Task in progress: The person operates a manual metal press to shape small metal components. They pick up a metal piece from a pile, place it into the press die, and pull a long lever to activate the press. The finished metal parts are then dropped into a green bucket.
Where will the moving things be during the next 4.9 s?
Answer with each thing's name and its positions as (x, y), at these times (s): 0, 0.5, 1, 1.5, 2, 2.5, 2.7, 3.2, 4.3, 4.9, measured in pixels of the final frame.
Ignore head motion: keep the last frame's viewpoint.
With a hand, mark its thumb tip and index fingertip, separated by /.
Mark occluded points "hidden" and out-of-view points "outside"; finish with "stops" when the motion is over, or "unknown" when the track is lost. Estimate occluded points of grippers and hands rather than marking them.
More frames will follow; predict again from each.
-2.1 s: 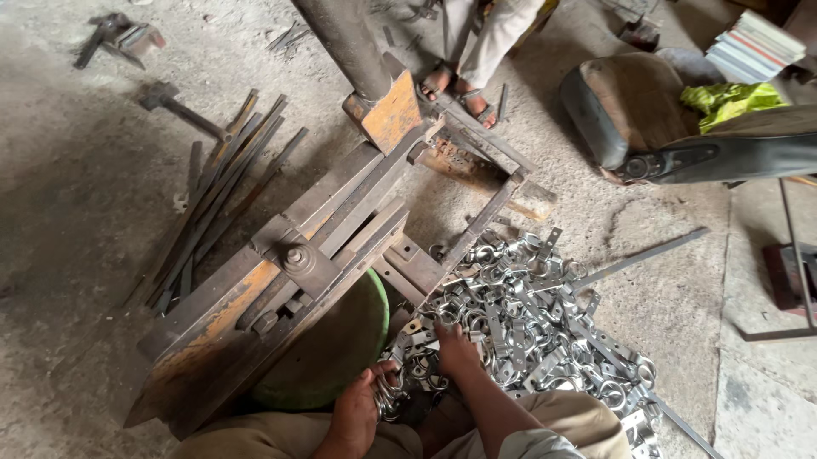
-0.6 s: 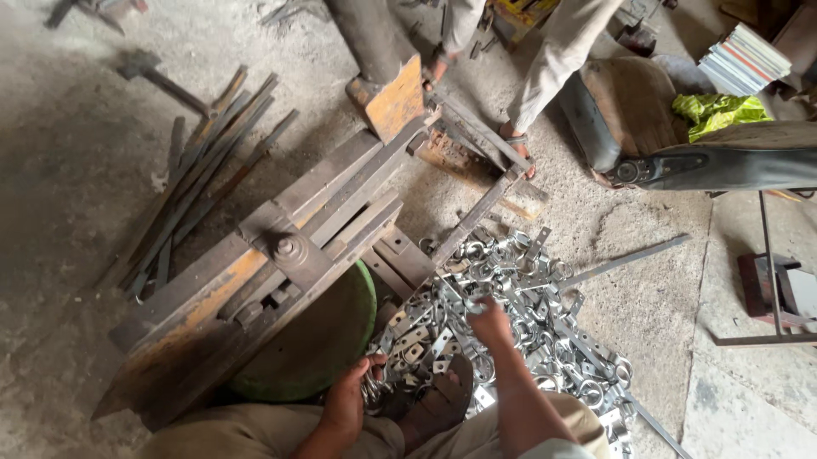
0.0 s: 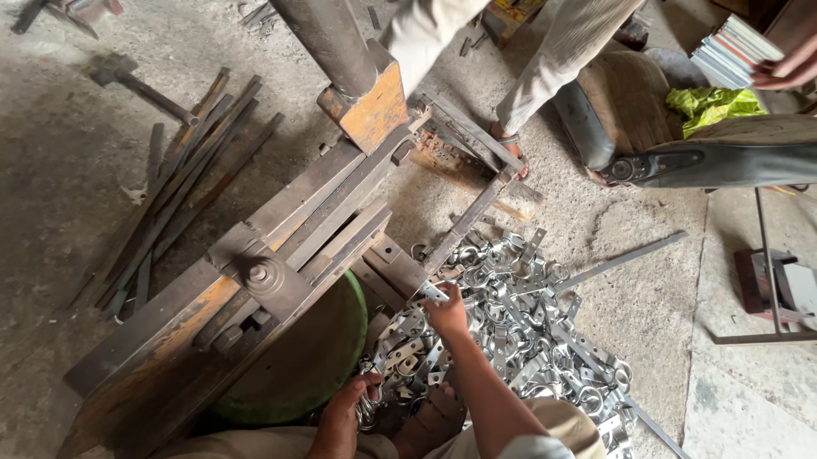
bunch of metal ring brackets: (368, 405) (368, 408) (369, 409) (393, 416) (373, 421) (373, 403) (371, 401) (375, 398) (372, 392) (375, 391)
metal bracket with ring: hidden hidden hidden hidden hidden (448, 380) (517, 321) (461, 370) (392, 311) (375, 318)
left hand: (355, 383)/(375, 380) (354, 393)/(370, 387) (358, 384)/(379, 385) (375, 388)/(398, 383) (379, 396)/(382, 422) (372, 387)/(380, 399) (367, 382)/(373, 394) (373, 381)/(379, 402) (374, 379)/(376, 402) (376, 370)/(380, 392)
right hand: (423, 304)/(439, 286) (476, 324)/(492, 302) (466, 309)/(479, 291) (395, 387)/(393, 364) (457, 361)/(437, 329) (441, 388)/(441, 366) (506, 348)/(504, 312) (478, 348)/(460, 341) (405, 292)/(392, 291) (387, 306)/(374, 302)

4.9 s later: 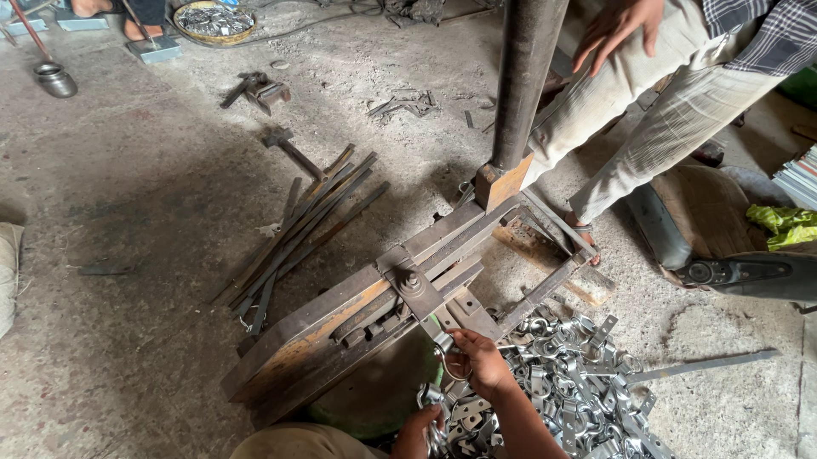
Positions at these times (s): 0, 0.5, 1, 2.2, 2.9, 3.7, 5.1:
bunch of metal ring brackets: (433, 414) (422, 391) (407, 375) (414, 387) (409, 388) (416, 386) (413, 382)
metal bracket with ring: (446, 344) (435, 336) (441, 338) (446, 339) (447, 336) (455, 335) (442, 326)
left hand: (435, 395)/(436, 416) (415, 378)/(422, 389) (395, 365)/(403, 380) (406, 371)/(413, 385) stops
right hand: (457, 335)/(445, 332) (420, 358)/(437, 321) (430, 356)/(443, 324) (439, 361)/(446, 323) (439, 357)/(444, 319) (443, 352)/(457, 321) (428, 336)/(438, 317)

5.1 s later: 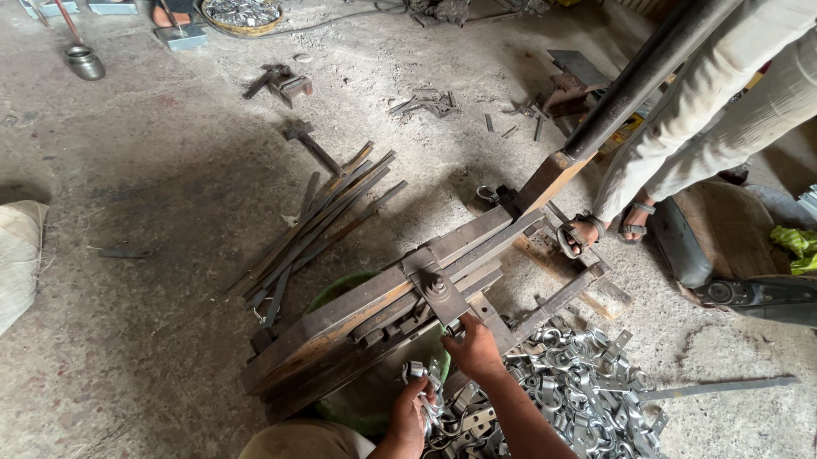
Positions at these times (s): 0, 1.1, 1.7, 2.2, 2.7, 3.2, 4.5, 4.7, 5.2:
bunch of metal ring brackets: (424, 386) (425, 395) (455, 410) (450, 428) (446, 376) (435, 375) stops
metal bracket with ring: (454, 331) (483, 380) (192, 234) stops
metal bracket with ring: hidden hidden hidden (484, 392) (488, 351) (455, 323) (446, 346) (448, 343) (462, 321)
left hand: (421, 378)/(426, 392) (426, 386)/(431, 392) (459, 429)/(464, 441) (457, 449)/(461, 409) (451, 344)/(452, 285) (434, 340)/(438, 289) (429, 342)/(431, 288) stops
right hand: (442, 341)/(453, 322) (477, 408)/(469, 372) (443, 362)/(469, 354) (496, 357)/(491, 363) (484, 352)/(488, 331) (454, 357)/(467, 312) (438, 369)/(447, 324) (440, 365)/(451, 333) (453, 345)/(469, 323)

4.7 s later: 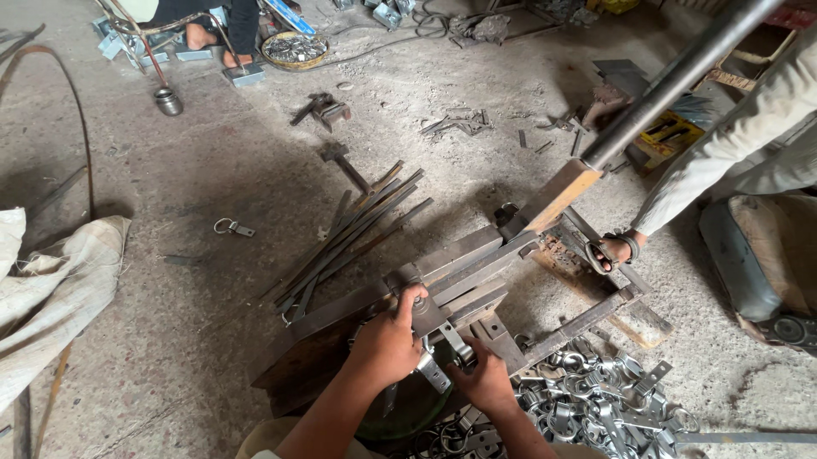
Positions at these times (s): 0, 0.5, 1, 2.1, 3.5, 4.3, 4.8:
bunch of metal ring brackets: (419, 367) (419, 366) (421, 364) (418, 366) (454, 409) (399, 386) (413, 388)
metal bracket with ring: (458, 347) (477, 327) (460, 327) (449, 337) (301, 198) stops
metal bracket with ring: hidden hidden hidden hidden (465, 370) (458, 344) (457, 348)
left hand: (419, 341)/(420, 290) (420, 339)/(419, 288) (420, 341)/(418, 287) (420, 342)/(417, 289) (455, 421)/(468, 390) (423, 341)/(417, 278) (432, 342)/(426, 289)
right hand: (449, 368)/(464, 337) (467, 350)/(487, 329) (447, 342)/(463, 319) (437, 354)/(452, 330) (474, 375)/(473, 356) (475, 363)/(464, 338) (474, 365)/(462, 339)

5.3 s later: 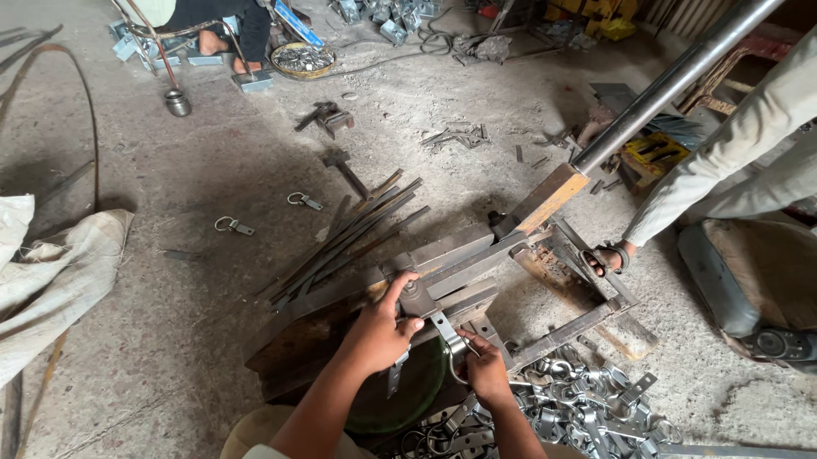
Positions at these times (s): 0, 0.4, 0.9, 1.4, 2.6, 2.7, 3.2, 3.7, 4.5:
metal bracket with ring: (451, 339) (447, 336) (445, 338) (443, 340) (434, 349) (436, 348) (442, 345) (474, 322) (435, 340)
right hand: (468, 361)/(454, 334) (448, 342)/(453, 333) (435, 353)/(451, 331) (434, 358)/(451, 338) (422, 365)/(444, 343) (423, 365)/(445, 340) (430, 363)/(448, 342) (462, 342)/(480, 324) (423, 350)/(440, 323)

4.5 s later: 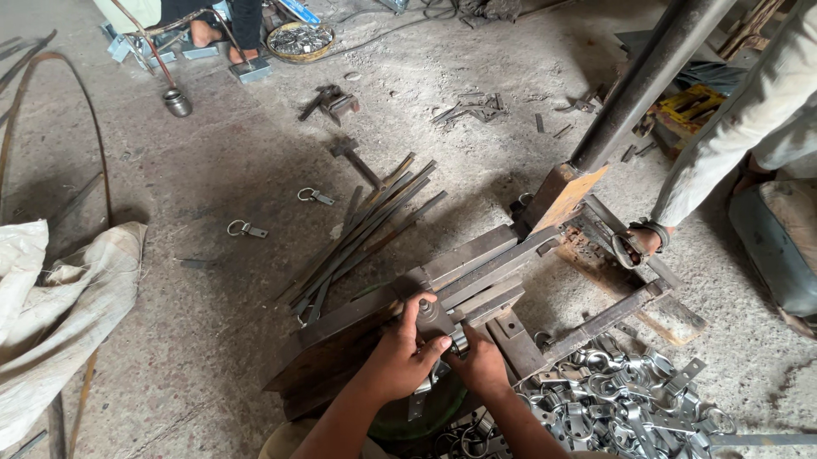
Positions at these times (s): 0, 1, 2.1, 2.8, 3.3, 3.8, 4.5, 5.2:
bunch of metal ring brackets: (426, 384) (415, 397) (434, 383) (427, 366) stops
metal bracket with ring: (458, 339) (491, 408) (299, 192) stops
metal bracket with ring: hidden hidden (502, 320) (471, 340) (464, 342) (497, 320) (466, 329) (459, 334)
left hand: (446, 341)/(432, 296) (425, 367)/(397, 313) (438, 347)/(403, 288) (440, 309)/(440, 290) (438, 310)/(438, 292) stops
right hand: (446, 355)/(463, 325) (514, 430)/(490, 395) (484, 343)/(493, 332) (467, 368)/(478, 329) (457, 370)/(473, 336) (486, 351)/(510, 321) (458, 350)/(473, 319) (451, 355)/(465, 327)

